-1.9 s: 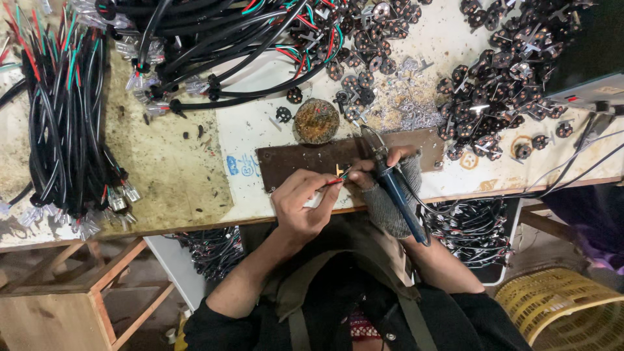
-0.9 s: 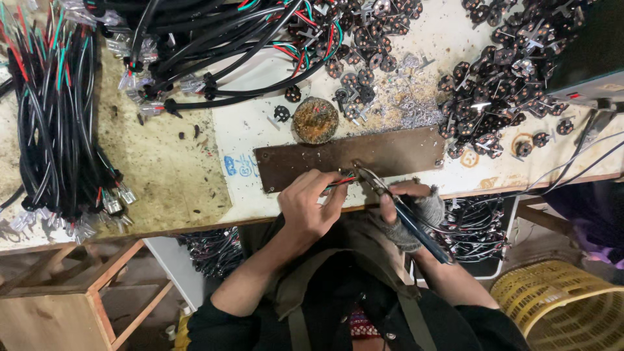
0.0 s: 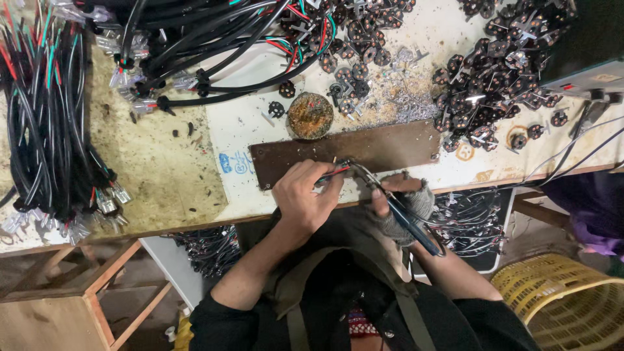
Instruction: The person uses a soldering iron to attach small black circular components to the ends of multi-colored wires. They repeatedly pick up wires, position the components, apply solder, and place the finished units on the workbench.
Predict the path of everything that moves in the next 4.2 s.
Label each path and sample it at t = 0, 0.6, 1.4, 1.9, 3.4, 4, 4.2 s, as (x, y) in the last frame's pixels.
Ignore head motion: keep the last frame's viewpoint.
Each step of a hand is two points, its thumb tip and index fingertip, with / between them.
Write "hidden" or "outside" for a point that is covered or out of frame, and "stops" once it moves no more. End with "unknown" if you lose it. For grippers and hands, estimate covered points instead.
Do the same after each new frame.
blue-handled soldering iron: (398, 210) (378, 193) (461, 107) (388, 184) (395, 216) (388, 223) (395, 216)
black cable with red and green wires: (323, 177) (313, 178) (306, 175) (287, 157) (322, 178) stops
left hand: (340, 172)/(333, 172) (335, 172)/(328, 170) (322, 167)/(316, 166) (302, 144)/(295, 145) (338, 173)/(331, 172) stops
right hand: (379, 191)/(392, 184) (344, 175)/(372, 163) (442, 83)/(466, 72) (385, 168)/(379, 146) (373, 193)/(377, 190) stops

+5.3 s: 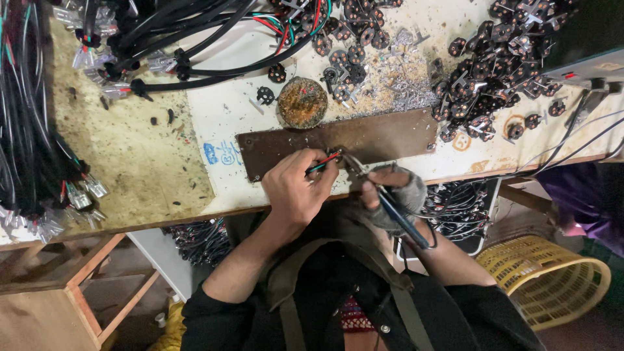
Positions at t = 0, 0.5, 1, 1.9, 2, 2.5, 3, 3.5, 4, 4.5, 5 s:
blue-handled soldering iron: (390, 205) (383, 210) (383, 209) (383, 212) (382, 212) (389, 208) (393, 205) (390, 204) (395, 192) (387, 164) (388, 202)
right hand: (366, 179)/(370, 174) (360, 186)/(363, 179) (365, 185)/(370, 177) (366, 186)/(370, 181) (365, 185)/(370, 186) (370, 183)/(377, 175) (371, 181)/(379, 174) (371, 181)/(379, 172) (374, 175)/(378, 161) (338, 149)/(372, 131) (353, 191)/(378, 168)

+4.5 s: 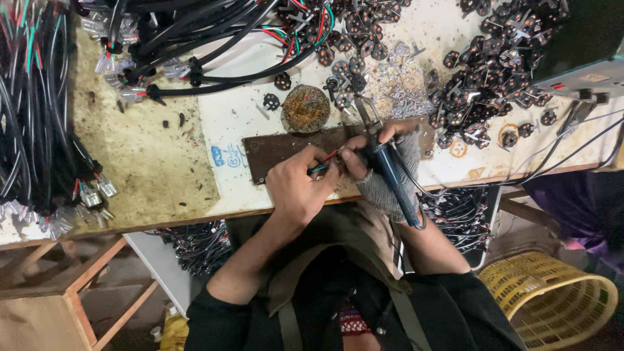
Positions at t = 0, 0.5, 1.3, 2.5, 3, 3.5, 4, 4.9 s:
blue-handled soldering iron: (387, 168) (388, 204) (389, 181) (388, 178) (386, 188) (371, 190) (382, 190) (380, 225)
black cable with red and green wires: (318, 168) (319, 176) (326, 171) (287, 158) (306, 170) (330, 170) (334, 169) (326, 172)
small black round component: (337, 156) (335, 156) (342, 156) (309, 150) (329, 177) (337, 161) (343, 166) (336, 164)
left hand: (334, 165)/(324, 159) (337, 162)/(325, 163) (338, 171)/(335, 164) (302, 145)/(299, 150) (324, 157)/(318, 164) (334, 171)/(332, 169) (338, 176)/(330, 176) (339, 171)/(328, 173)
right hand: (341, 153)/(373, 136) (354, 194)/(378, 172) (351, 162)/(379, 156) (348, 171)/(381, 153) (347, 172)/(381, 160) (344, 178)/(366, 163) (343, 182)/(372, 162) (370, 195)/(377, 192)

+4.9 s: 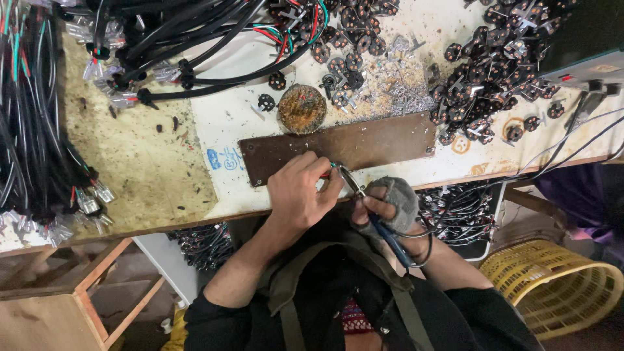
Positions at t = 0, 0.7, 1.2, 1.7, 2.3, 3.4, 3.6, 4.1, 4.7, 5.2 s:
blue-handled soldering iron: (380, 226) (389, 214) (392, 216) (394, 213) (402, 208) (433, 185) (460, 113) (400, 168) (397, 178) (393, 181)
right hand: (370, 196)/(378, 193) (371, 188)/(378, 189) (375, 186)/(377, 190) (369, 189)/(379, 187) (373, 192)/(383, 184) (396, 166)/(411, 153) (437, 87)/(471, 83) (362, 164)/(390, 138) (351, 170)/(376, 150) (352, 173)/(378, 152)

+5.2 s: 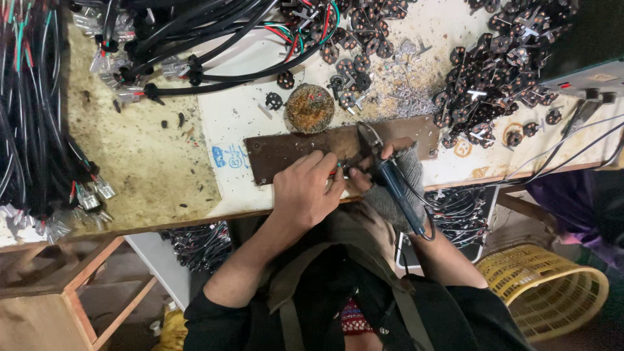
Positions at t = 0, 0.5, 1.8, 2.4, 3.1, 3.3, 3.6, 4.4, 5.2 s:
blue-handled soldering iron: (394, 182) (388, 182) (430, 166) (393, 177) (391, 178) (391, 178) (386, 181) (387, 196) (402, 219)
black cable with red and green wires: (331, 175) (310, 187) hidden hidden hidden hidden hidden hidden hidden
black cable with red and green wires: hidden hidden (360, 187) (324, 180) (324, 177) (309, 181) (312, 176) (321, 180) (323, 182)
small black round component: (360, 160) (360, 160) (360, 160) (340, 164) (340, 162) (340, 163) (340, 163) stops
left hand: (340, 172)/(330, 171) (320, 183)/(303, 174) (302, 234)/(308, 220) (331, 182)/(330, 175) (334, 175)/(330, 172) (334, 174)/(326, 173) (329, 167)/(319, 163) (340, 174)/(333, 173) (337, 177)/(331, 174)
right hand: (352, 174)/(379, 153) (352, 172)/(378, 155) (388, 152)/(424, 138) (348, 171)/(383, 152) (348, 169)/(384, 152) (349, 170)/(385, 152) (346, 170)/(380, 155) (361, 185)/(385, 161) (366, 192)/(375, 186)

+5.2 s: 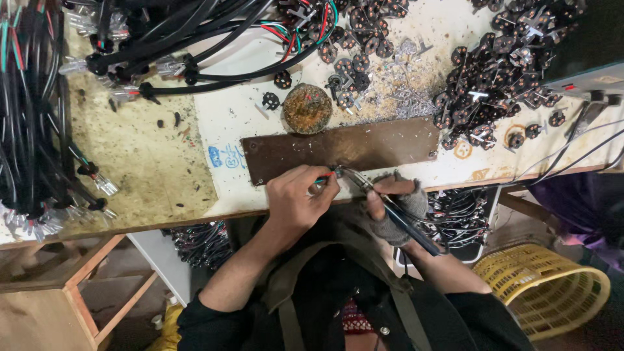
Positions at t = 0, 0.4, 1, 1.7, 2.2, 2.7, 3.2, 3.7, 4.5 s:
blue-handled soldering iron: (400, 219) (378, 223) (396, 211) (393, 218) (391, 219) (374, 216) (364, 212) (361, 195) (380, 190)
right hand: (364, 192)/(372, 186) (360, 197)/(364, 197) (368, 192)/(376, 186) (368, 192)/(373, 192) (368, 195)/(372, 192) (360, 201)/(352, 195) (356, 205)/(349, 192) (331, 179)/(353, 165) (343, 171)/(371, 166)

